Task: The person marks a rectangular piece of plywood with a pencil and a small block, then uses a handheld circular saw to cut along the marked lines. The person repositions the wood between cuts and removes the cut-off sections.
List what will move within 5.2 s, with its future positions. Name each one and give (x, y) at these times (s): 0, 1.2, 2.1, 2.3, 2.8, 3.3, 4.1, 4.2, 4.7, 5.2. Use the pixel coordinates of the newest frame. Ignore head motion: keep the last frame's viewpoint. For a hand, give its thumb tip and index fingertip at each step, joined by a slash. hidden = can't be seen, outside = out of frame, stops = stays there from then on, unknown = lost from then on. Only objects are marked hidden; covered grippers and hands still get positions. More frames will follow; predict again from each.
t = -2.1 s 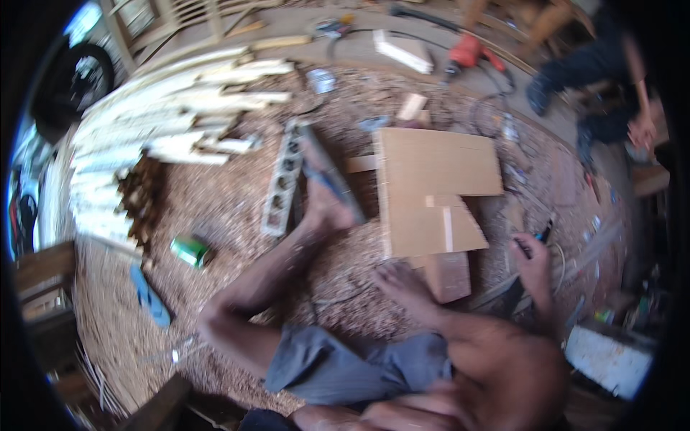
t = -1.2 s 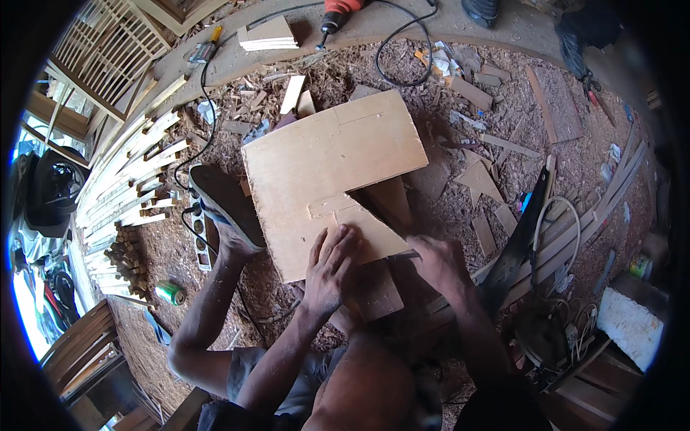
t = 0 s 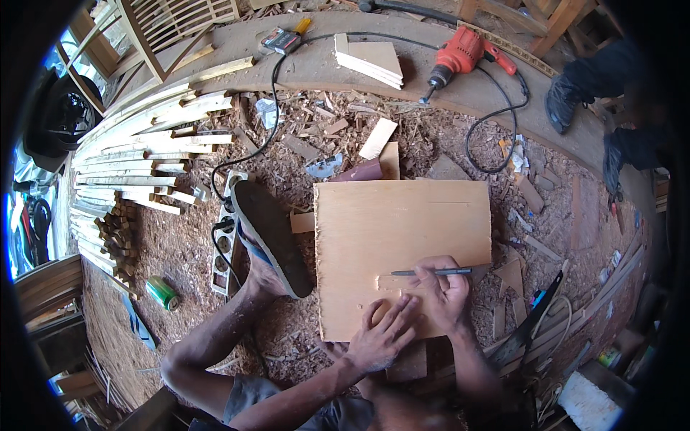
small angular plywood template: (408, 289) (427, 304) (409, 290) (411, 282) (415, 285) (416, 286) (420, 279) (417, 278) (415, 281) (408, 282)
dark pencil: (433, 272) (461, 271) (442, 293) (397, 312) (390, 316) (390, 321) (389, 309) (391, 308) (415, 289) (404, 277)
left hand: (398, 341)/(418, 320) (402, 340)/(418, 318) (401, 342)/(418, 320) (402, 342)/(410, 328) (405, 344)/(414, 328) (413, 337)/(421, 312) (413, 337)/(423, 313) (416, 339)/(426, 316) (422, 336)/(432, 315) (420, 337)/(432, 319)
right hand: (421, 269)/(420, 268) (449, 267)/(446, 268) (428, 288)/(429, 288) (386, 309)/(387, 301) (389, 317)/(382, 303) (388, 321)/(382, 308) (381, 305)/(379, 296) (382, 298)/(383, 292) (401, 284)/(402, 282) (387, 274)/(394, 272)

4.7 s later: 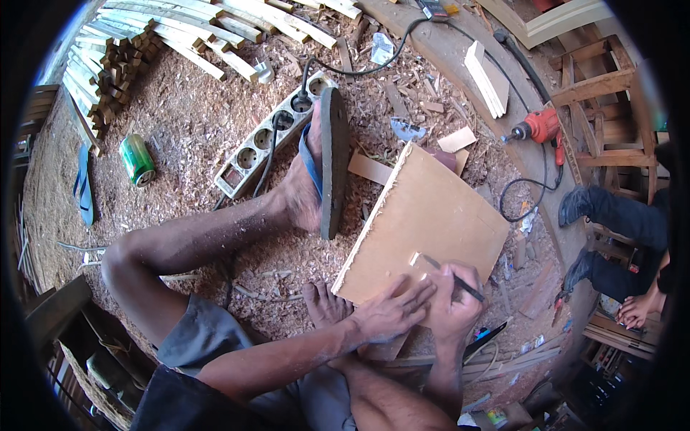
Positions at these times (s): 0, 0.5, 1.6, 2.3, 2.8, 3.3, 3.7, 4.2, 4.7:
small angular plywood template: (426, 270) (419, 269) (415, 268) (418, 268) (416, 268) (416, 269) (412, 268) (422, 297) (425, 289)
dark pencil: (454, 279) (443, 264) (436, 268) (449, 261) (449, 293) (431, 294) (425, 296) (461, 325) hidden
left hand: (408, 322)/(423, 307) (405, 323)/(421, 310) (401, 323)/(413, 314) (407, 320)/(422, 305) (395, 322)/(413, 309) (384, 320)/(400, 308) (378, 321)/(394, 307) (387, 315)/(417, 299) (395, 311)/(422, 287)
right hand: (444, 270)/(444, 268) (430, 256)/(433, 256) (424, 259)/(427, 261) (443, 252)/(440, 254) (439, 282)/(440, 279) (428, 283)/(427, 281) (416, 285)/(422, 281) (462, 307)/(464, 298) (416, 319)/(423, 304)

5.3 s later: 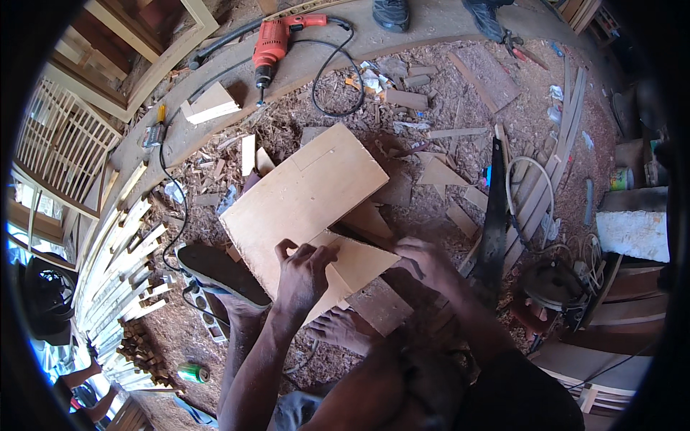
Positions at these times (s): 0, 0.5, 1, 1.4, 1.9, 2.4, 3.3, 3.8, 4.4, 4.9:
small angular plywood template: (359, 262) (358, 264) (353, 265) (347, 252) (346, 254) (350, 262) stops
dark pencil: hidden hidden (378, 282) (342, 279) (343, 280) (358, 306) (357, 307) (344, 293) hidden hidden
left hand: (320, 260)/(334, 250) (328, 251)/(340, 245) (338, 244)/(344, 227) (335, 236)/(322, 192) (336, 242)/(321, 180) (335, 240)/(318, 177) (335, 245)/(314, 180) (335, 244)/(313, 182) (337, 246)/(314, 187) (335, 239)/(314, 198)
right hand: (396, 266)/(394, 251) (402, 258)/(398, 251) (374, 288)/(375, 278) (342, 286)/(338, 280) (344, 288)/(340, 283) (357, 312)/(354, 306) (355, 312)/(351, 306) (344, 304)/(341, 298) (389, 274)/(386, 243) (388, 269)/(385, 239)

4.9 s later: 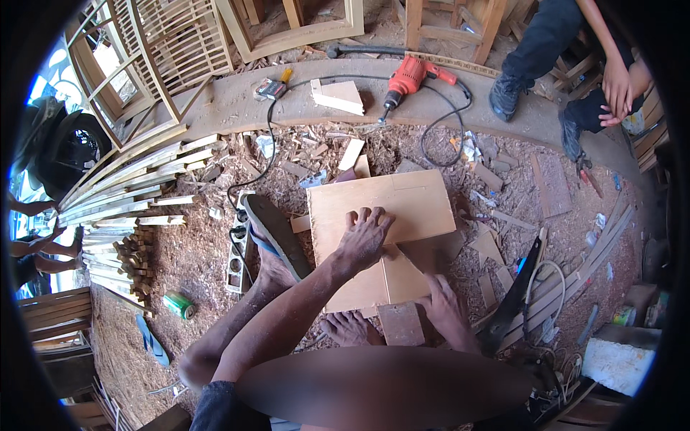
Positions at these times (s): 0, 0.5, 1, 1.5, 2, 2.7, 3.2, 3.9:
left hand: (389, 256)/(391, 216) (359, 264)/(353, 243) (327, 314)/(319, 297) (349, 308)/(320, 276) (334, 292)/(333, 274) (355, 277)/(352, 255) (379, 290)/(379, 270) (394, 304)/(389, 283)
right hand: (419, 300)/(428, 276) (419, 296)/(428, 276) (422, 292)/(431, 271) (421, 293)/(428, 271) (426, 286)/(431, 272) (414, 266)/(416, 255) (429, 282)/(428, 274) (424, 293)/(429, 279)

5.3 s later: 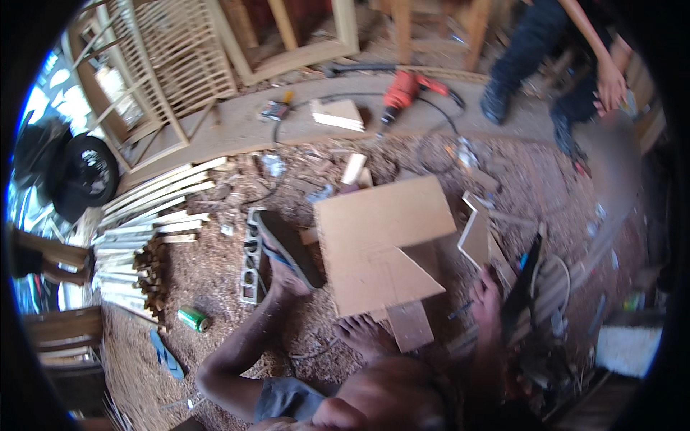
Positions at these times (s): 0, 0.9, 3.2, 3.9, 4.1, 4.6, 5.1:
large notched plywood sheet: (381, 237) (381, 237) (381, 237) (380, 239) (380, 240) (381, 238) (395, 236)
small angular plywood template: (474, 234) (333, 110) stops
dark pencil: (461, 309) hidden (442, 300) (427, 275) (427, 278) hidden hidden
left hand: outside (289, 304)/(274, 295) (329, 309)/(314, 297) (341, 305)/(342, 301) (344, 305)/(344, 301) (353, 307)/(351, 302) (362, 288)/(360, 288)
right hand: (484, 271)/(483, 266) (354, 117)/(370, 118) (429, 304)/(432, 286) (415, 277)/(426, 284) (416, 277)/(425, 283) (422, 273)/(431, 279) (443, 266)/(451, 276)

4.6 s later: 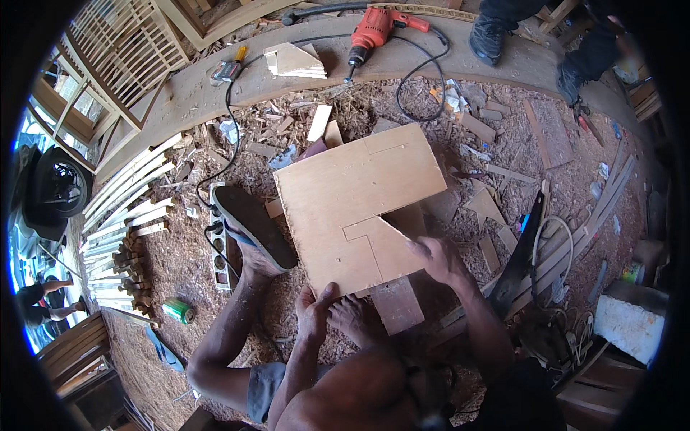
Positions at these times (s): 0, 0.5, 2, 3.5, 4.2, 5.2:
large notched plywood sheet: (356, 205) (374, 200) (382, 176) (370, 166) stops
red circular saw: (541, 339) (541, 339) (540, 351) (473, 302) (430, 291) (430, 282)
left hand: (332, 286)/(330, 278) (340, 263)/(339, 262) (343, 221)/(317, 217) (355, 202)/(334, 214) (352, 205)/(342, 212) (347, 209)/(326, 199)
right hand: (409, 242)/(419, 247) (432, 233)/(443, 242) (490, 338)/(499, 331) (480, 351)/(487, 337) (441, 317)/(442, 313) (445, 302)/(436, 290)

